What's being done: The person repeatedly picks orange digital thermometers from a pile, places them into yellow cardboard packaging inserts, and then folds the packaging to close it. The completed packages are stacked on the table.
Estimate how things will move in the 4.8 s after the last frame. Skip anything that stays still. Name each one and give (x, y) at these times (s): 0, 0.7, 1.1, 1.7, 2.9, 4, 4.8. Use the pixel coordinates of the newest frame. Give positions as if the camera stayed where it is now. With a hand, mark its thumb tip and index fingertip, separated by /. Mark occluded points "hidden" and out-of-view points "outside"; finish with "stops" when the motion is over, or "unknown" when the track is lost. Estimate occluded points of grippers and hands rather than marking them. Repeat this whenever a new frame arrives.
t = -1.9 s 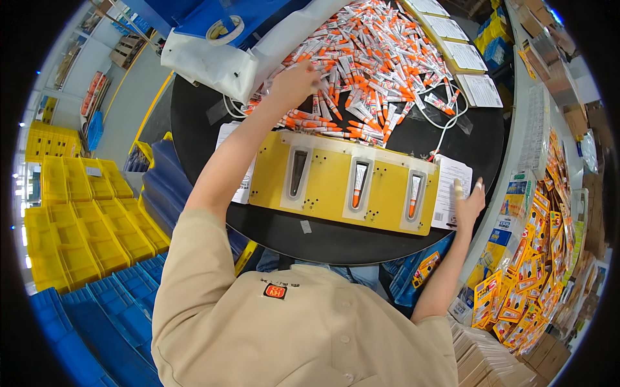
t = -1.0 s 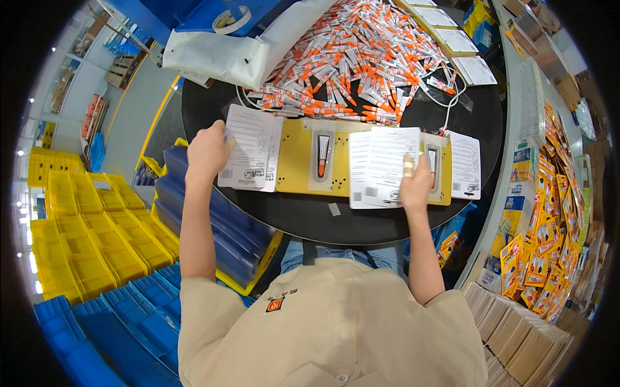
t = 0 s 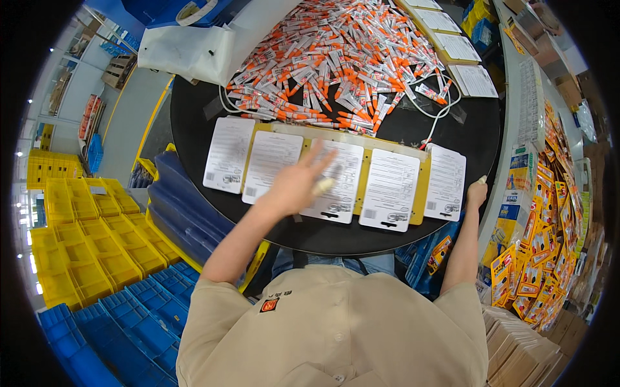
orange-capped white tube: hidden hidden hidden hidden (400, 103) (419, 176) (419, 176)
orange-capped white tube: hidden hidden hidden hidden hidden (385, 135) (363, 172)
white printed backing card: (335, 181) (202, 133) hidden hidden hidden hidden hidden
white printed backing card: hidden (475, 104) (475, 104) (372, 179) hidden hidden hidden
clear plastic blister shells: hidden (298, 218) (259, 202) (213, 177) (418, 179) (302, 170) (302, 163)
left hand: (328, 186)/(334, 149) (312, 200)/(315, 197) (258, 191)/(255, 182) (204, 153)/(203, 152) (419, 173)/(395, 159) (325, 154)/(311, 147) (314, 153)/(285, 135)
right hand: (482, 176)/(479, 184) (451, 205)/(456, 200) (437, 218)/(437, 221) (374, 210)/(372, 188) (398, 102)/(405, 91) (398, 124)/(394, 123) (333, 111)/(335, 106)

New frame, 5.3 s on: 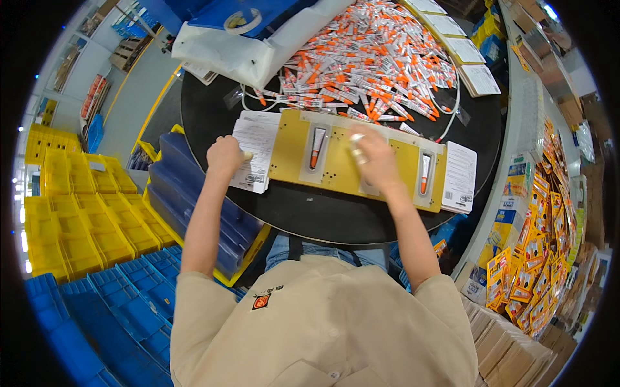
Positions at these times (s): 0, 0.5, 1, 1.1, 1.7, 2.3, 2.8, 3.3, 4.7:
white printed backing card: (254, 151) (294, 157) (302, 156) (302, 157) (287, 150) (287, 150) hidden hidden hidden
white printed backing card: (459, 177) (461, 177) (376, 172) (352, 169) (345, 166) (257, 124) hidden hidden hidden
white printed backing card: hidden hidden (406, 164) (382, 163) (397, 182) (397, 182) hidden hidden hidden
clear plastic blister shells: hidden hidden hidden hidden hidden (342, 194) (314, 209) (237, 173) (419, 177)
left hand: (246, 155)/(230, 145) (277, 151)/(269, 138) (314, 163)/(315, 132) (312, 160)/(313, 132) (342, 180)/(357, 155) (359, 177)/(363, 169) (315, 197)/(315, 195) (235, 150)/(235, 155) (428, 177)/(418, 163)
right hand: (358, 149)/(353, 137) (468, 171)/(479, 166) (421, 165)/(429, 162) (395, 160)/(407, 151) (467, 167)/(478, 164) (391, 233)/(382, 238) (459, 193)/(468, 200) (412, 220)/(441, 217) (425, 97)/(429, 89)

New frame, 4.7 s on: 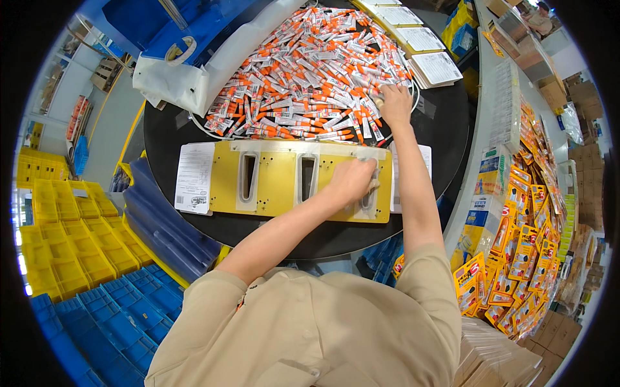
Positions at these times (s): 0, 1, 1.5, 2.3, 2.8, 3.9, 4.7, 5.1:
orange-capped white tube: (380, 99) (358, 183) (358, 183) (358, 183) hidden hidden hidden hidden
orange-capped white tube: hidden (385, 123) (319, 185) (319, 179) hidden hidden hidden hidden
orange-capped white tube: hidden hidden hidden (256, 124) (255, 176) hidden hidden hidden
white printed backing card: (195, 178) (195, 178) (195, 178) (195, 178) (195, 178) (234, 183) (175, 147) hidden
white printed backing card: (408, 177) (408, 177) (408, 177) (418, 176) (300, 193) (290, 188) (211, 170) (211, 170)
white printed backing card: hidden hidden hidden hidden (324, 182) (352, 189) (254, 197) (254, 197)
clear plastic blister shells: (368, 186) (313, 180) (254, 179) (254, 176) (254, 176) hidden hidden hidden
clear plastic blister shells: hidden hidden hidden hidden hidden hidden (179, 198) (181, 238)
left hand: (379, 185)/(366, 171) (322, 173)/(297, 161) (272, 171)/(258, 163) (256, 129)/(256, 127) (238, 182)/(253, 172) (213, 185)/(207, 172) (165, 164)/(171, 161) (173, 225)/(175, 217)
right hand: (378, 98)/(381, 88) (381, 122)/(389, 120) (320, 180)/(307, 173) (426, 170)/(440, 163) (359, 171)/(365, 167) (301, 203)/(299, 176) (404, 224)/(395, 225) (426, 206)/(433, 202)

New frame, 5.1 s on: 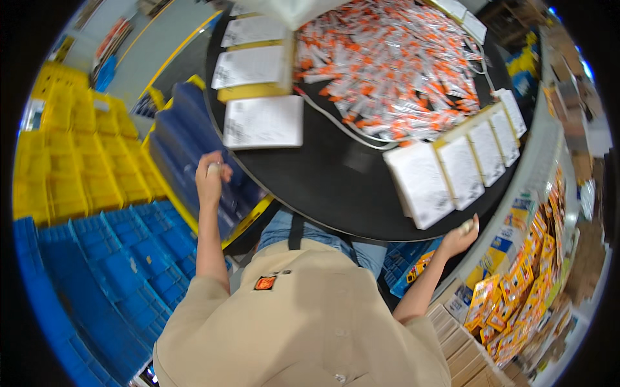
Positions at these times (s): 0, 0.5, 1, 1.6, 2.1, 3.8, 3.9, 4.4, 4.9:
orange-capped white tube: hidden hidden hidden hidden (460, 106) hidden hidden (442, 180) (442, 180)
orange-capped white tube: hidden hidden hidden hidden hidden (427, 103) (425, 105) (417, 133) (399, 150)
white printed backing card: (506, 137) (506, 137) (414, 183) (485, 139) hidden hidden hidden hidden hidden
clear plastic blister shells: (221, 179) (245, 157) (249, 127) (398, 203) (435, 187) hidden hidden hidden hidden
clear plastic blister shells: hidden hidden hidden hidden hidden hidden hidden (232, 175) (314, 139)
left hand: (217, 162)/(220, 154) (250, 130)/(260, 133) (244, 93)/(254, 91) (420, 172)/(418, 171) (446, 190)/(438, 174) (238, 170)/(231, 165) (237, 170)/(231, 165) (232, 175)/(227, 172) (326, 131)/(315, 112)
right hand: (469, 220)/(472, 219) (420, 234)/(416, 237) (404, 204)/(412, 185) (489, 165)/(483, 170) (463, 111)/(468, 104) (426, 99)/(435, 104) (424, 98)/(433, 103) (420, 122)/(421, 127) (413, 140)/(418, 125)

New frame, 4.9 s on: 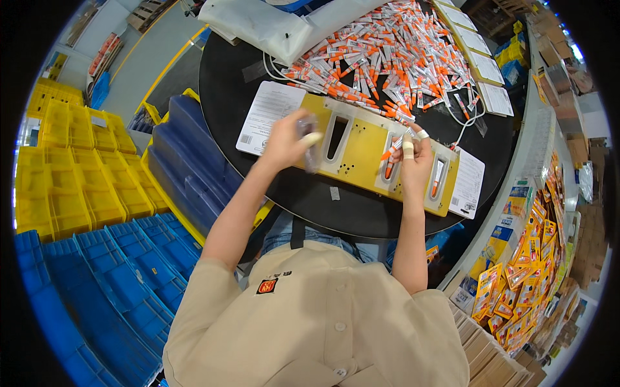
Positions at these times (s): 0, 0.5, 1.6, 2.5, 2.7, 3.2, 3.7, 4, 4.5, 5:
round black turntable: (356, 102) (356, 102) (356, 102) (362, 115) (368, 105) (365, 97) (356, 99) (364, 98) stops
orange-capped white tube: (392, 148) (347, 123) hidden hidden hidden hidden hidden hidden hidden hidden
white printed backing card: hidden hidden hidden hidden hidden (327, 141) (327, 141) (327, 141) (280, 137) hidden
white printed backing card: hidden hidden hidden hidden hidden (499, 127) (499, 127) (426, 181) (317, 124) hidden
white printed backing card: (268, 117) (268, 119) (318, 143) (300, 128) (300, 128) hidden hidden hidden hidden hidden
white printed backing card: (467, 184) (467, 184) (419, 176) (352, 150) (352, 150) (352, 150) hidden hidden hidden hidden
white printed backing card: hidden hidden (450, 172) (408, 181) (373, 170) (242, 72) hidden hidden hidden hidden
clear plastic blister shells: (309, 143) (289, 109) hidden hidden hidden (344, 206) (261, 152) (246, 139) (373, 141) (434, 179)
left hand: (320, 135)/(309, 117) (301, 111)/(289, 101) (320, 163)/(335, 124) (383, 187)/(409, 157) (384, 181)/(397, 148) (363, 200)/(358, 199) (269, 138)/(265, 131) (251, 112)/(245, 107) (383, 150)/(385, 123) (440, 184)/(434, 166)
right hand: (405, 137)/(410, 122) (349, 115)/(352, 102) (455, 189)/(460, 183) (481, 199)/(479, 205) (467, 215)/(460, 220) (459, 211)/(463, 209) (422, 229)/(419, 230) (420, 209)/(436, 199) (328, 174)/(325, 164) (548, 251)/(546, 250)

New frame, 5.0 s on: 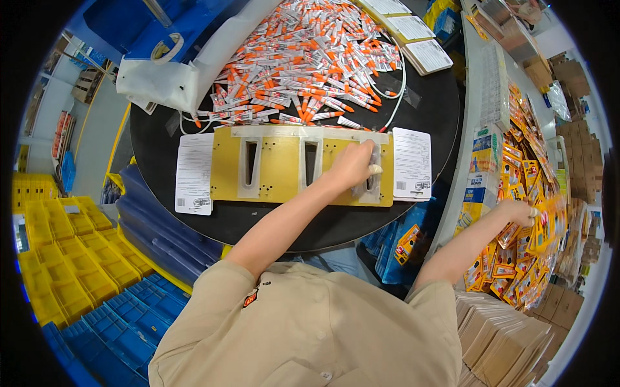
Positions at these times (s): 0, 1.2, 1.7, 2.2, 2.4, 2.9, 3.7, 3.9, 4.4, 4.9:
orange-capped white tube: hidden (323, 116) (299, 172) (299, 172) (299, 172) (299, 172) hidden hidden hidden hidden
orange-capped white tube: hidden hidden (331, 103) (259, 143) (252, 164) hidden hidden hidden hidden hidden
white printed backing card: (195, 174) (195, 174) (195, 174) (196, 174) (196, 174) (230, 169) (235, 171) (232, 170) (221, 164) (221, 164)
white printed backing card: (412, 164) (412, 164) (412, 164) (412, 164) (412, 164) (410, 163) (290, 169) (290, 169) (276, 176) (167, 133)
white printed backing card: hidden hidden hidden hidden hidden hidden (353, 173) (350, 179) (335, 183) (335, 183)
clear plastic blister shells: (371, 169) (300, 163) (254, 163) hidden hidden hidden hidden hidden hidden hidden
left hand: (379, 172)/(367, 155) (308, 154)/(291, 151) (263, 151)/(242, 138) (193, 171)/(179, 169) (191, 175)/(177, 173) (212, 162)/(205, 148) (249, 179)/(252, 145) (263, 161)/(259, 129) (281, 190)/(290, 155) (267, 164)/(269, 153)
right hand: (534, 196)/(532, 194) (346, 111)/(354, 107) (325, 109)/(331, 103) (261, 148)/(257, 132) (255, 154)/(250, 127) (420, 152)/(436, 146) (364, 166)/(372, 147) (357, 173)/(366, 155) (441, 167)/(438, 175) (352, 238)/(341, 244)

